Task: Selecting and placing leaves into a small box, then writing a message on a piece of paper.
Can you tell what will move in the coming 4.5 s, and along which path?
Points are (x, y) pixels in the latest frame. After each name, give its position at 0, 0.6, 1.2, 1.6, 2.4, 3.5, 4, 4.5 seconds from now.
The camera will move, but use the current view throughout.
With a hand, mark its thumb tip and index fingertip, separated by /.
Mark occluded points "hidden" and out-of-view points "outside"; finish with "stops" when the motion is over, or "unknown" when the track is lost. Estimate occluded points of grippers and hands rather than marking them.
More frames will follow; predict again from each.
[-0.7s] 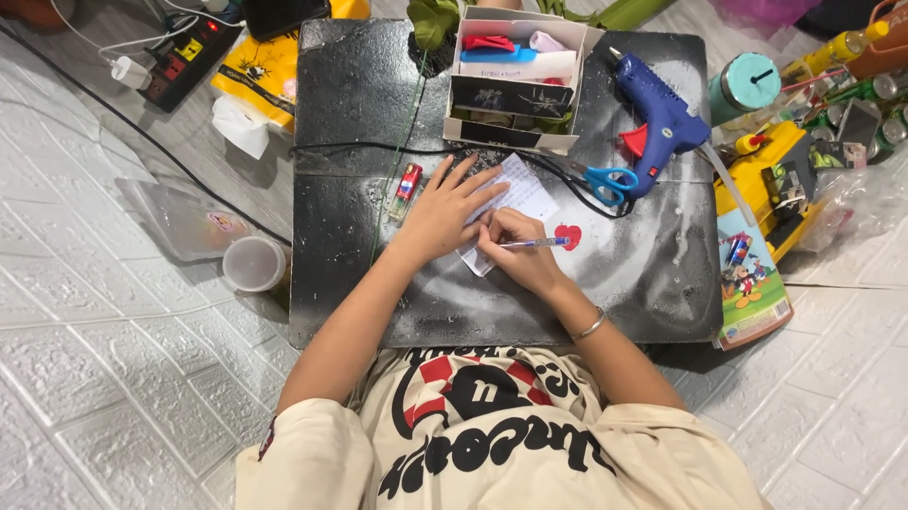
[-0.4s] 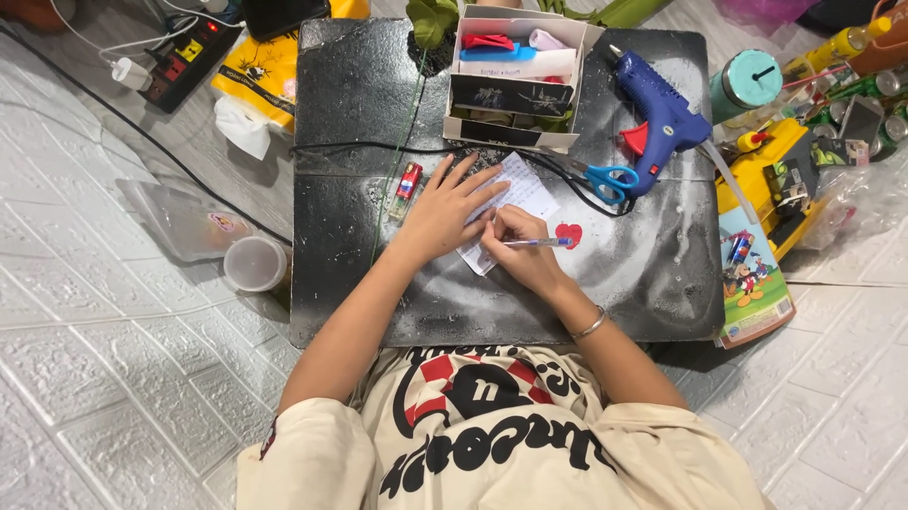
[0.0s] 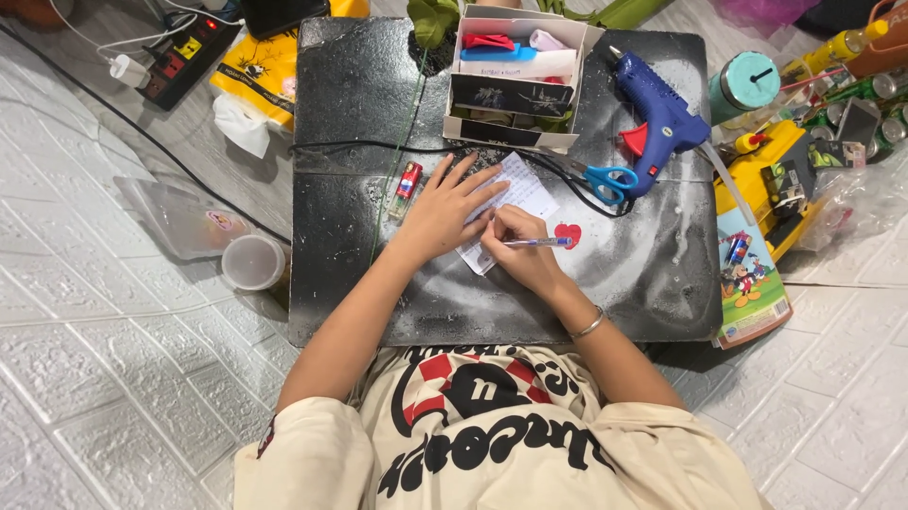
blue ballpoint pen: (533, 242) (537, 241) (537, 242) (539, 242) (542, 241) (551, 234) stops
right hand: (487, 226)/(500, 244) (489, 224)/(502, 243) (493, 224)/(505, 243) (496, 222)/(508, 243) (499, 222)/(513, 240) (496, 219)/(511, 236) (508, 215)/(519, 234) (500, 215)/(511, 234)

